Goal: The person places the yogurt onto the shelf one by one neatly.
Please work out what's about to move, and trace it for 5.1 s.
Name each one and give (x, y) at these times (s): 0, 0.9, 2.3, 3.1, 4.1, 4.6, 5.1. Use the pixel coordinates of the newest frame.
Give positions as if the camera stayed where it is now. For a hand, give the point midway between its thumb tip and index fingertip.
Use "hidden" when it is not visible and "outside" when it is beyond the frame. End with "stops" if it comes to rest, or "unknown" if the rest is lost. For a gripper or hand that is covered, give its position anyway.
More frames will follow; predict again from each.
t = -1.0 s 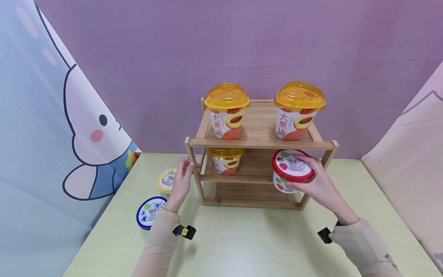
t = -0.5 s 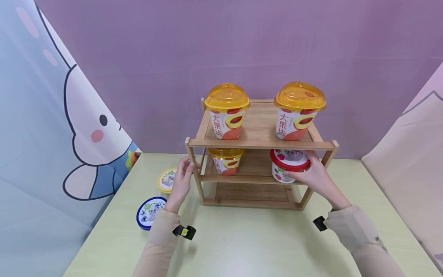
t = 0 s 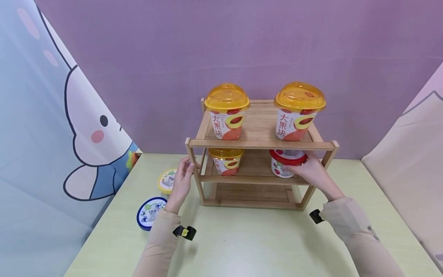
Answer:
right hand: (287, 150) (286, 151) (300, 167) (330, 171) (326, 162) (323, 160) (322, 160)

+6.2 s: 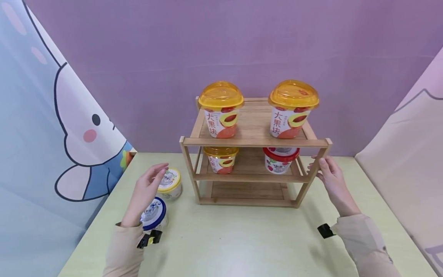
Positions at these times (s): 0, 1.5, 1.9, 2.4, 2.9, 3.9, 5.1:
blue-lidded yogurt cup: (154, 216) (153, 215) (154, 215) (155, 215) (156, 215) (156, 217) (203, 208)
left hand: (164, 167) (153, 211) (156, 214) (158, 212) (158, 212) (158, 214) (207, 212)

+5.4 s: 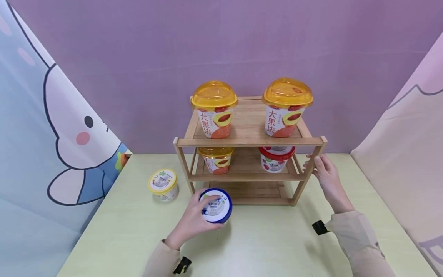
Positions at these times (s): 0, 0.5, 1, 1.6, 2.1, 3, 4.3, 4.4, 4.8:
blue-lidded yogurt cup: (215, 207) (238, 206) (253, 201) (265, 196) (271, 192) (272, 189) stops
left hand: (220, 213) (242, 210) (257, 203) (268, 196) (275, 187) (276, 179) stops

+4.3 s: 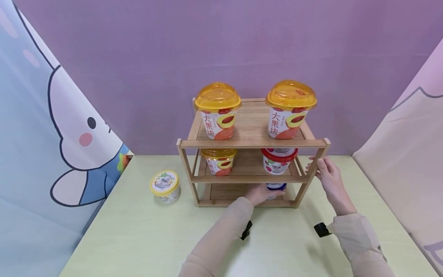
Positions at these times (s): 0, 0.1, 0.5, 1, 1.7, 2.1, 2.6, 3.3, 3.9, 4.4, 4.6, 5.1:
left hand: (278, 180) (278, 180) (278, 180) (274, 183) (264, 186) (254, 198) (230, 206) (189, 198) (169, 193) (166, 190) stops

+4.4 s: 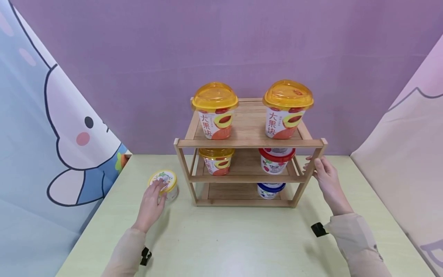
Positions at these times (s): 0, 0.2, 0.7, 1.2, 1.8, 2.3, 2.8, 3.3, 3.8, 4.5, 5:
left hand: (164, 190) (164, 190) (165, 189) (170, 187) (175, 185) (168, 186) (167, 188) (170, 187) (172, 186) (167, 183) (165, 183)

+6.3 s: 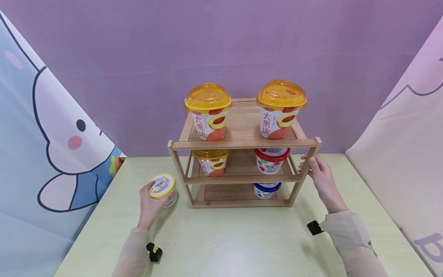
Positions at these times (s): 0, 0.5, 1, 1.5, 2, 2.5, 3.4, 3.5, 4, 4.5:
yogurt cup with yellow-rimmed white lid: (163, 190) (158, 192) (156, 195) (160, 196) (178, 201) (194, 206) (213, 203) (213, 202) (214, 197) (217, 194)
left hand: (161, 188) (156, 191) (155, 196) (159, 199) (177, 205) (194, 210) (212, 205) (213, 203) (213, 196) (215, 186)

